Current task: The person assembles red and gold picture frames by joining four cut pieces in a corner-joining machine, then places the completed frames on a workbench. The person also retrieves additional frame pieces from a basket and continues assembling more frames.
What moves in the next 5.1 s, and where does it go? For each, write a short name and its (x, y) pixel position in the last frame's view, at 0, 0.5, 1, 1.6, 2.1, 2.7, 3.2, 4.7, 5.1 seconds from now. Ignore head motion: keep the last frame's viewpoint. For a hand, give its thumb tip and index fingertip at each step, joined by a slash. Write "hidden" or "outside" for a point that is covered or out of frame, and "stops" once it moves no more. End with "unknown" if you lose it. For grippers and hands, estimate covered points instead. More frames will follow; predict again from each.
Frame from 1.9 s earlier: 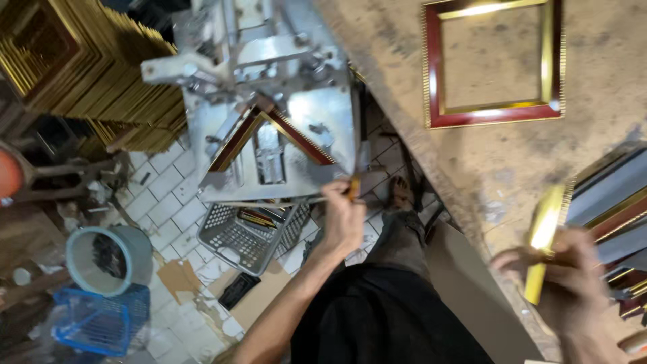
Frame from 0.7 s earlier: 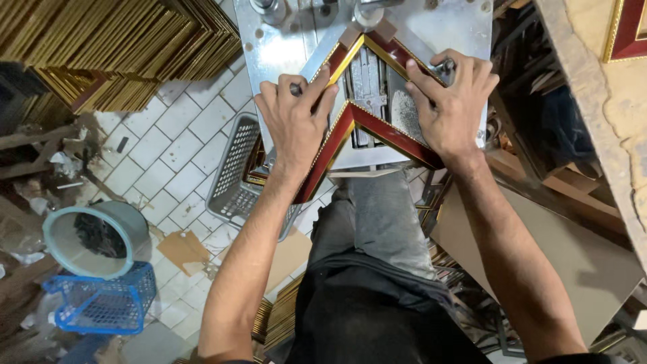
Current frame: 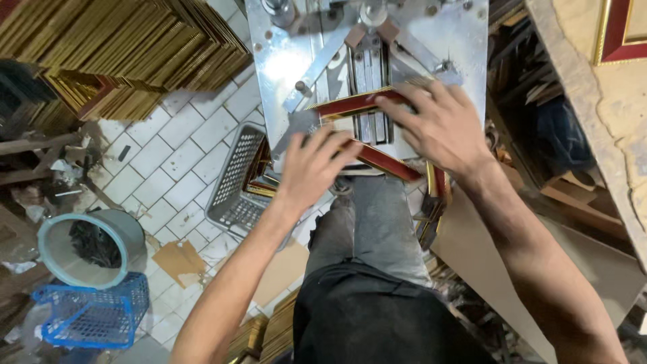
red and gold picture frame: (369, 147) (373, 122) (374, 178) (373, 117) (376, 154) outside stops
red and gold frame strip: hidden hidden hidden hidden hidden outside (594, 89) (323, 85) (316, 84)
red and gold frame strip: hidden hidden hidden hidden hidden hidden hidden (384, 81) (398, 92)
left hand: (342, 158)/(351, 142) (343, 95)/(333, 85) (338, 97)/(324, 72) (338, 96)/(325, 86) (347, 139)/(332, 135) outside (552, 124)/(540, 102) (321, 101)/(315, 88) (326, 112)/(322, 106)
right hand: (409, 129)/(392, 106) (405, 91)/(408, 75) (361, 139)/(351, 125) (411, 95)/(437, 106) (433, 190)/(457, 176) outside outside (390, 101)/(396, 88) outside

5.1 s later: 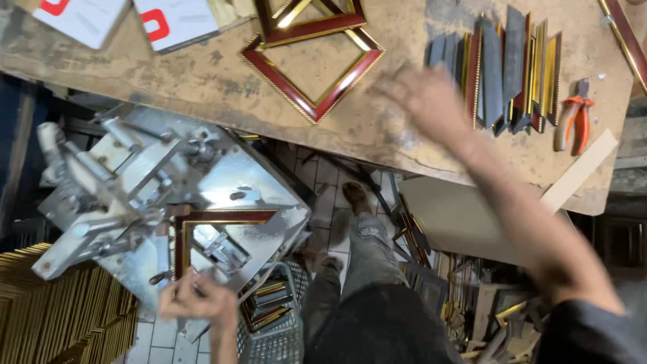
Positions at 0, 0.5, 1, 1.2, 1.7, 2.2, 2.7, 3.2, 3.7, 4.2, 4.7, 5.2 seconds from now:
red and gold picture frame: (197, 224) (183, 236) (183, 236) (183, 236) (183, 236) (183, 236) (183, 236) (249, 258) (238, 245) (270, 270) (243, 236) (242, 242)
red and gold frame strip: (182, 251) (169, 275) (169, 275) hidden hidden hidden hidden hidden hidden hidden hidden hidden
red and gold frame strip: hidden (429, 79) (252, 218) (183, 288) (187, 236) (188, 235) (183, 234) (207, 263) hidden hidden hidden hidden
red and gold frame strip: hidden (586, 18) (361, 168) (201, 218) (243, 204) (230, 200) (215, 202) hidden hidden hidden hidden hidden
left hand: (204, 261)/(197, 260) (430, 109)/(410, 91) (277, 231)/(254, 233) (204, 307)/(189, 300) (198, 259)/(184, 253) (200, 253)/(187, 248) (202, 253)/(186, 246) (220, 281)/(206, 280) (202, 248)/(190, 245) (192, 259)/(168, 255) (205, 265)/(188, 262) (192, 249)/(184, 250)
right hand: (405, 103)/(370, 94) (545, 59)/(568, 41) (387, 178)/(369, 158) (257, 217)/(226, 208) (275, 213)/(263, 207) (256, 209)/(246, 201) (234, 213)/(226, 205) (265, 217)/(252, 205) (236, 210)/(228, 199) (237, 257)/(222, 253) (265, 204)/(282, 201) (235, 212)/(244, 200)

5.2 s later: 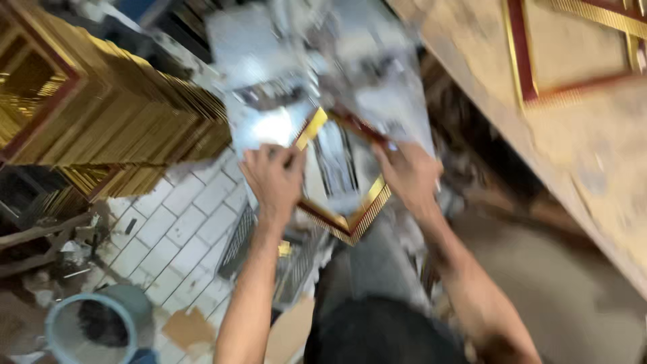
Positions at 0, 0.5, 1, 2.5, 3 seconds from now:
red and gold picture frame: (342, 174) (492, 156) outside hidden hidden
red and gold frame strip: hidden hidden outside (306, 141) (298, 150)
red and gold frame strip: hidden hidden outside (357, 132) (346, 140)
left hand: (302, 152)/(293, 147) (452, 250)/(443, 232) (632, 190)/(626, 172) (310, 161)/(301, 146) (295, 172)/(289, 160)
right hand: (375, 145)/(390, 138) (538, 214)/(547, 204) outside (366, 152)/(366, 137) (351, 157)/(355, 142)

